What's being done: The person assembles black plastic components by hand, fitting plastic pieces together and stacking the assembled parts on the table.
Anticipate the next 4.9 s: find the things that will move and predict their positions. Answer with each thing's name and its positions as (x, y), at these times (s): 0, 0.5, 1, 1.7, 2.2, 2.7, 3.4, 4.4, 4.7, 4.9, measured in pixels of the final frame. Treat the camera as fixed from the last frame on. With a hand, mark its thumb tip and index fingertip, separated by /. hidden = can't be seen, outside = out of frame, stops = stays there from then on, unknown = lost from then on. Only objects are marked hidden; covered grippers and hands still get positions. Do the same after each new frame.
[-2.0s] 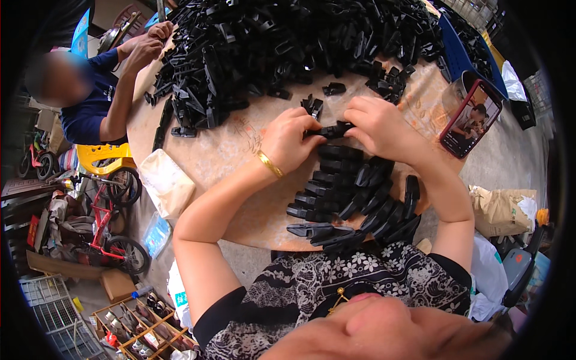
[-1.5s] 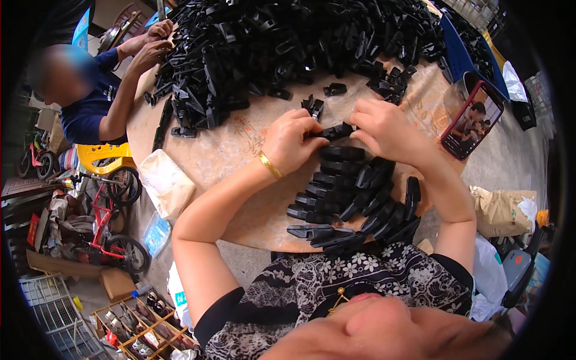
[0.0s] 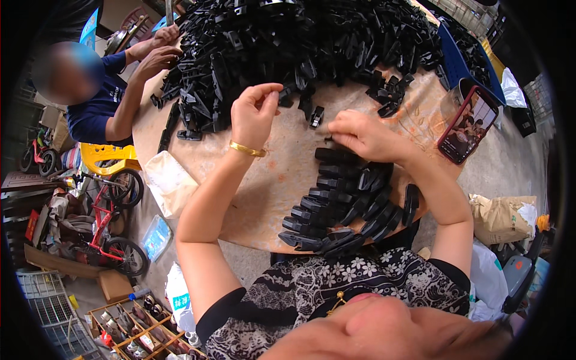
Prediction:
black plastic clip body: hidden (289, 101) (293, 103) (319, 138) (323, 138) (341, 155) stops
black plastic clip body: hidden hidden hidden hidden hidden (303, 111) (304, 124) (324, 133) (326, 135) (337, 145)
small black plastic insert: (329, 137) (347, 118) (336, 144) (339, 129) (330, 137) hidden hidden hidden hidden hidden
small black plastic insert: (317, 117) (317, 117) (317, 117) (317, 117) (317, 117) (318, 125) (360, 130) (341, 131) (334, 134) hidden
left hand: (275, 92)/(279, 87) (285, 109)/(279, 103) (287, 113)/(289, 97) (313, 143)/(308, 130) (321, 148)/(314, 139) (303, 97)/(302, 87) (288, 113)/(300, 101) (317, 140)/(314, 132) (323, 142)/(319, 134) (325, 132)/(322, 123)
right hand: (335, 146)/(328, 141) (348, 128)/(350, 113) (341, 153)/(336, 138) (342, 137)/(347, 126) (337, 142)/(335, 130) (325, 129)/(320, 119) (361, 109)/(365, 105) (352, 135)/(352, 125) (342, 135)/(341, 125) (341, 135)/(338, 123)

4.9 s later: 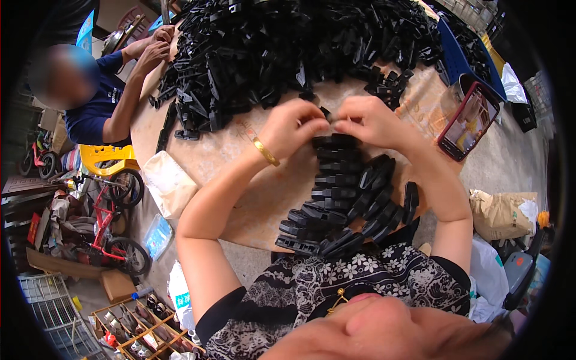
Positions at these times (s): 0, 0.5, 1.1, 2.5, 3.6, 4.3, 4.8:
black plastic clip body: hidden (295, 78) (325, 127) (348, 160) stops
black plastic clip body: hidden hidden hidden (301, 87) (325, 123) (348, 150) (348, 150)
black plastic clip body: hidden hidden hidden hidden hidden (331, 120) (353, 139)
left hand: (324, 129)/(320, 121) (292, 84)/(286, 67) (318, 141)/(323, 131) (287, 97)/(296, 86) (311, 130)/(323, 124) (320, 126)/(319, 118) (278, 87)/(265, 82)
right hand: (339, 132)/(336, 120) (347, 99)/(335, 82) (343, 127)/(343, 116) (340, 115)/(333, 99) (343, 120)/(338, 105) (345, 123)/(344, 113) (337, 105)/(333, 87)

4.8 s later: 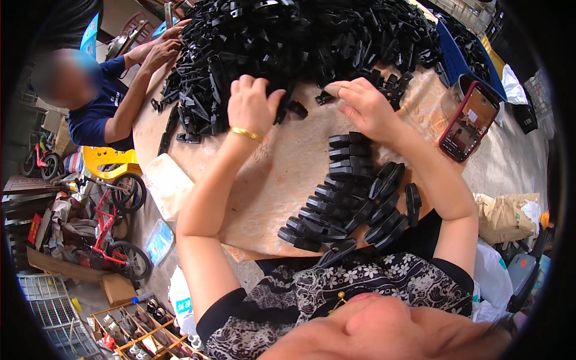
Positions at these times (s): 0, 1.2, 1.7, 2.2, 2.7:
black plastic clip body: (283, 106) (318, 126) (320, 120) (327, 119) (332, 121)
small black plastic insert: hidden (345, 89) (337, 110) (336, 116) (360, 102)
left hand: (281, 91)/(269, 86) (305, 128)/(315, 114) (312, 123)/(313, 112) (318, 127)/(315, 116) (321, 125)/(316, 115)
right hand: (340, 108)/(335, 91) (350, 100)/(344, 87) (345, 116)/(336, 102) (342, 123)/(336, 109) (361, 112)/(359, 100)

